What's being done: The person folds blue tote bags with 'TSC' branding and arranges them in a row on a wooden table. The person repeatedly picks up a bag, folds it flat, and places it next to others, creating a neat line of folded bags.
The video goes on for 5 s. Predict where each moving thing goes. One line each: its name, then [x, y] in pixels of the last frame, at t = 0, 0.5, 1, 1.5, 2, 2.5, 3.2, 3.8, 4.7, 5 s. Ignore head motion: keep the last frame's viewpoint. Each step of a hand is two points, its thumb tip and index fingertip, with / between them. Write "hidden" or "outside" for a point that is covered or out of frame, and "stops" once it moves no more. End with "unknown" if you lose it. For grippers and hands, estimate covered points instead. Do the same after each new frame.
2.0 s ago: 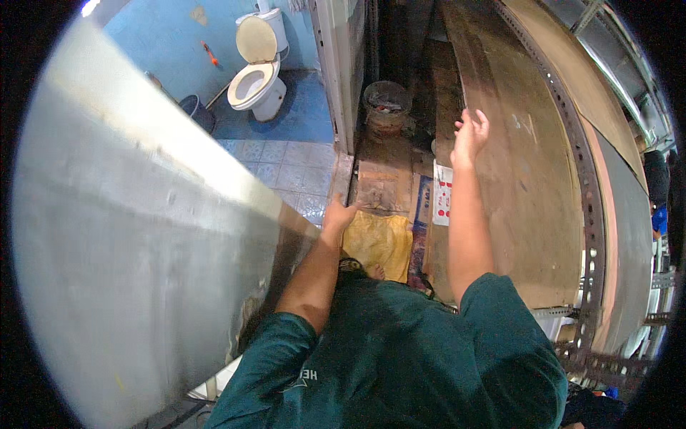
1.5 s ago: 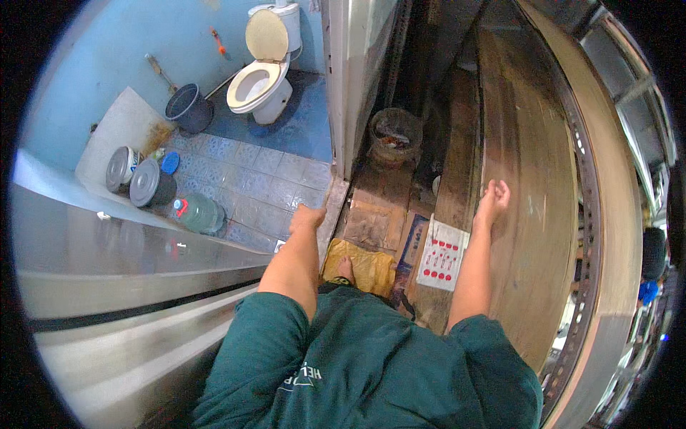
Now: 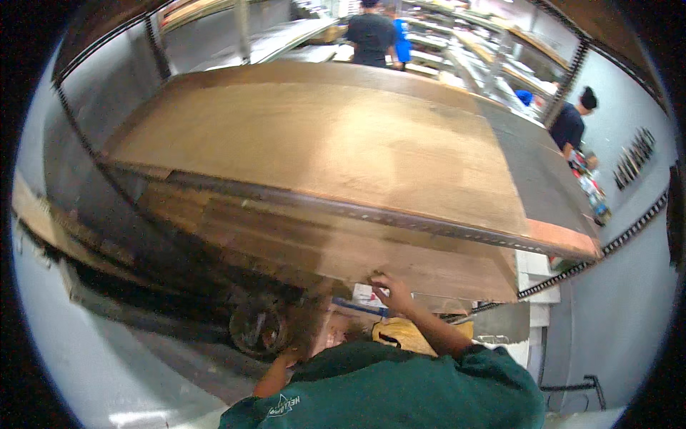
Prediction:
blue tote bag with white logo: hidden hidden hidden hidden [607, 240] [583, 276] [554, 307] [443, 339] [306, 305] [282, 276]
left hand: [298, 346]/[294, 344] [308, 334]/[305, 331] [323, 330]/[319, 325] [311, 348]/[308, 343] [313, 351]/[310, 345] [306, 348]/[305, 339] [327, 370]/[319, 366] [342, 344]/[335, 349] [287, 325]/[289, 321] [267, 297]/[257, 291]
right hand: [375, 289]/[376, 281] [433, 383]/[441, 378] [441, 362]/[448, 358] [441, 359]/[446, 355] [530, 317]/[534, 318] [583, 283]/[590, 290] [581, 301]/[578, 304] [477, 331]/[477, 335] [330, 292]/[333, 287] [311, 261]/[319, 254]

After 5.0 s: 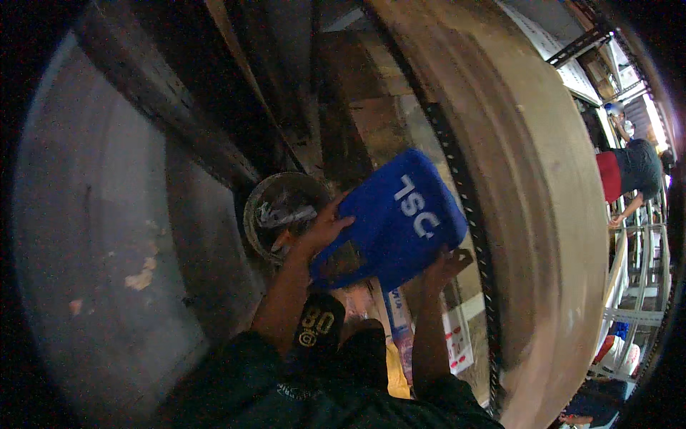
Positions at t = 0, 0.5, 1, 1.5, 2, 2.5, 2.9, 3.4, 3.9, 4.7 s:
blue tote bag with white logo: [401, 218] [388, 178] [363, 140] [400, 87] [388, 70] [378, 59] [381, 54] [390, 56] stops
left hand: [354, 220]/[349, 194] [365, 164]/[351, 148] [375, 147]/[374, 148] [406, 65]/[409, 52] [381, 63]/[372, 62] [387, 55]/[377, 51] [389, 53]/[377, 48] [391, 55]/[377, 47] [418, 82]/[407, 63] [447, 237]/[459, 206]
right hand: [449, 245]/[463, 249] [426, 207]/[432, 196] [398, 171]/[406, 159] [428, 193]/[432, 186] [428, 191]/[431, 186] [428, 194]/[432, 188] [427, 194]/[431, 187] [427, 196]/[432, 187] [426, 193]/[431, 183] outside

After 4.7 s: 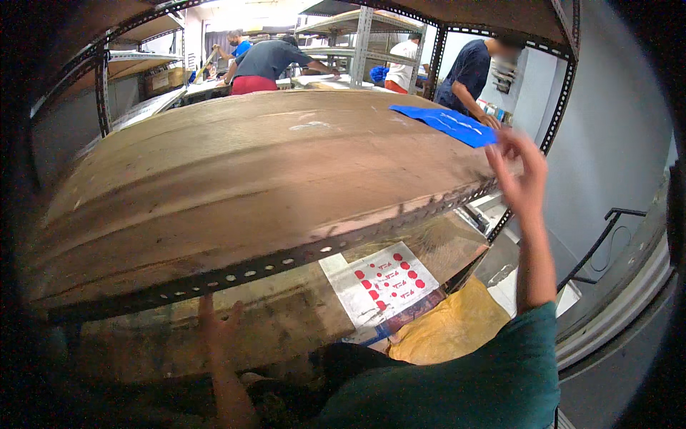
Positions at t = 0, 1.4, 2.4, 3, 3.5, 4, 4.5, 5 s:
blue tote bag with white logo: [454, 124] [219, 203] outside [198, 419] [194, 348] [175, 337] [66, 291] [85, 334]
left hand: [241, 306]/[210, 287] [347, 275]/[190, 278] unknown

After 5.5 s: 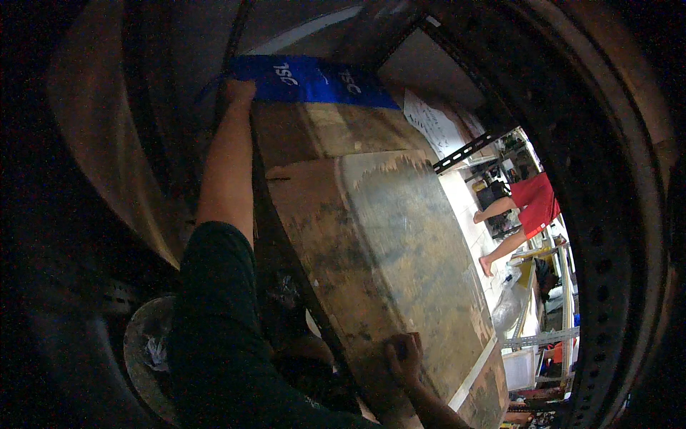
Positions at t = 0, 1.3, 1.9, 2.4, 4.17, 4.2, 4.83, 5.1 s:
blue tote bag with white logo: hidden hidden outside outside [347, 296] [345, 294] [345, 280] [381, 239]
left hand: [251, 81]/[233, 84] [422, 149]/[395, 112] outside unknown

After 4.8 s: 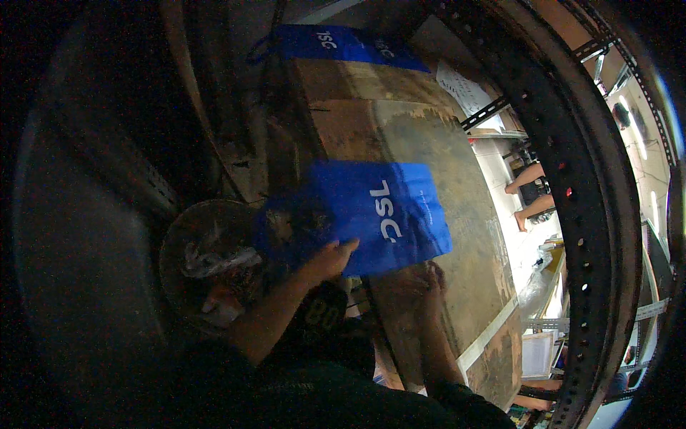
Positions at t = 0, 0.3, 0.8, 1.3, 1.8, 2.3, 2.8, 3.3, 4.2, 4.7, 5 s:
blue tote bag with white logo: [377, 216] [409, 173] [418, 68] [405, 83] [404, 83] [404, 83] [416, 88] stops
blue tote bag with white logo: hidden hidden hidden hidden hidden hidden outside outside [563, 420] [549, 245] [528, 212]
left hand: [359, 238]/[349, 248] [396, 143]/[386, 153] [406, 61]/[403, 62] [387, 78]/[381, 78] [389, 81]/[382, 80] [384, 83]/[379, 82] [387, 68]/[386, 62] [406, 81]/[420, 71] outside [498, 419]/[525, 383] [504, 380]/[518, 343]
right hand: [428, 269]/[429, 262] [452, 280]/[456, 277] [428, 283]/[437, 283] [428, 283]/[439, 283] [430, 282]/[440, 284] [427, 278]/[437, 277] [425, 275]/[435, 272] unknown

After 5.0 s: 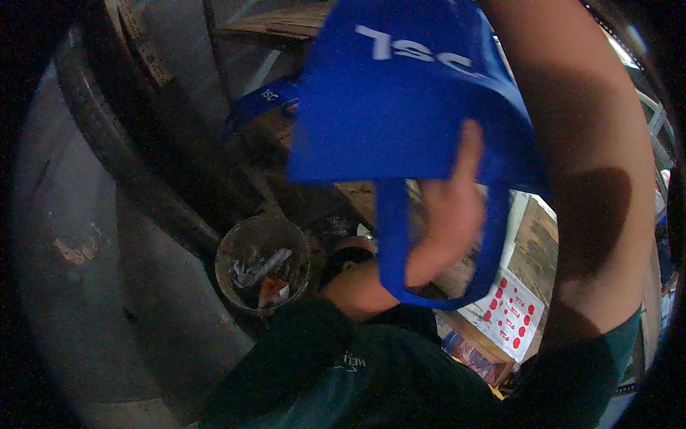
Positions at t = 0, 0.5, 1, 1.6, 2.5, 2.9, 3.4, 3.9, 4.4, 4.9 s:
blue tote bag with white logo: [407, 91] [247, 131] [280, 99] [299, 109] [304, 105] [300, 106] [297, 105] [296, 105] [302, 105] [302, 105]
left hand: [468, 189]/[458, 159] [233, 191]/[233, 181] [264, 125]/[262, 117] [273, 125]/[274, 122] [279, 120]/[281, 118] [265, 118]/[265, 115] [254, 117]/[255, 114] [275, 140]/[276, 140] [282, 131]/[274, 131] [293, 108]/[283, 107]
right hand: outside [348, 214]/[340, 165] [468, 244]/[471, 237] [473, 248]/[480, 245] [470, 251]/[478, 249] [469, 248]/[476, 244] [471, 249]/[478, 245] [473, 252]/[479, 245] [474, 258]/[477, 252] [476, 300]/[490, 291]

